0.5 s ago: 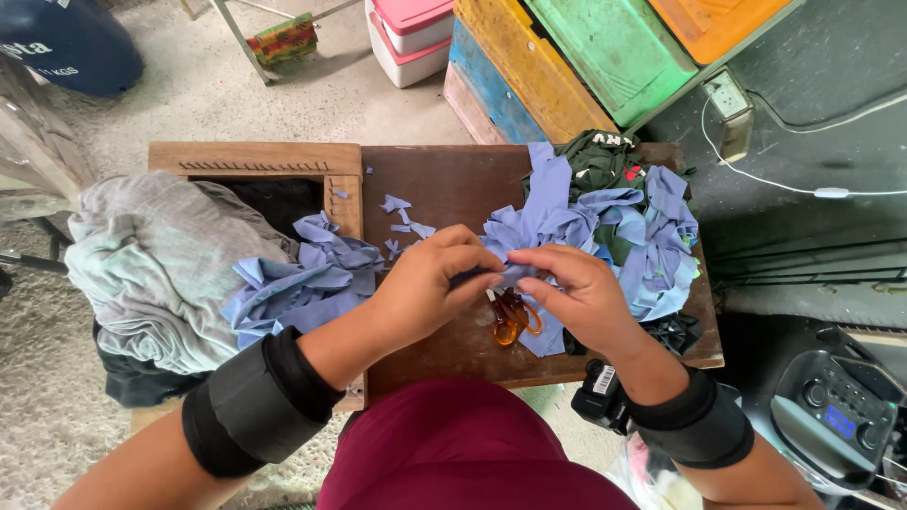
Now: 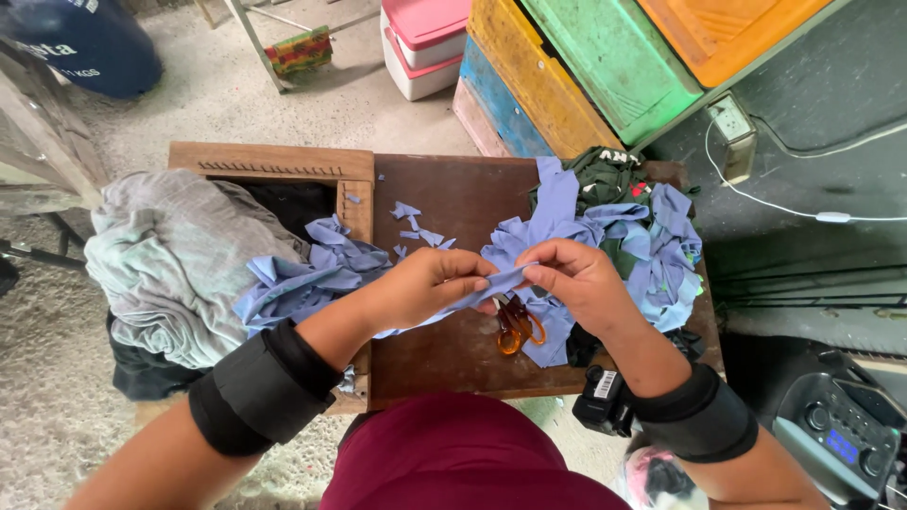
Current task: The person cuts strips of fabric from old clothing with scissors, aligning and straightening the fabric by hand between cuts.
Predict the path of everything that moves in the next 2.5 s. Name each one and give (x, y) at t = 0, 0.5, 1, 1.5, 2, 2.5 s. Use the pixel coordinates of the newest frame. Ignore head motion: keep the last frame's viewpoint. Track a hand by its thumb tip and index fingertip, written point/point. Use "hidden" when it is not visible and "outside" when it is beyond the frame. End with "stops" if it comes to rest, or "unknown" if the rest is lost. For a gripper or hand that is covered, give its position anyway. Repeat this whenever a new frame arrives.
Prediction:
blue fabric strip: (493, 285) (499, 279) (485, 289) (449, 271) (439, 258) (454, 240)
left hand: (486, 283)/(500, 283) (482, 305)/(501, 262) (475, 317)/(504, 279) (445, 285)/(466, 260) (441, 275)/(454, 232) (458, 258)/(463, 200)
right hand: (532, 272)/(524, 270) (532, 253)/(527, 257) (510, 256)/(504, 252) (517, 351)/(508, 312) (526, 330)/(527, 300) (541, 352)/(523, 295)

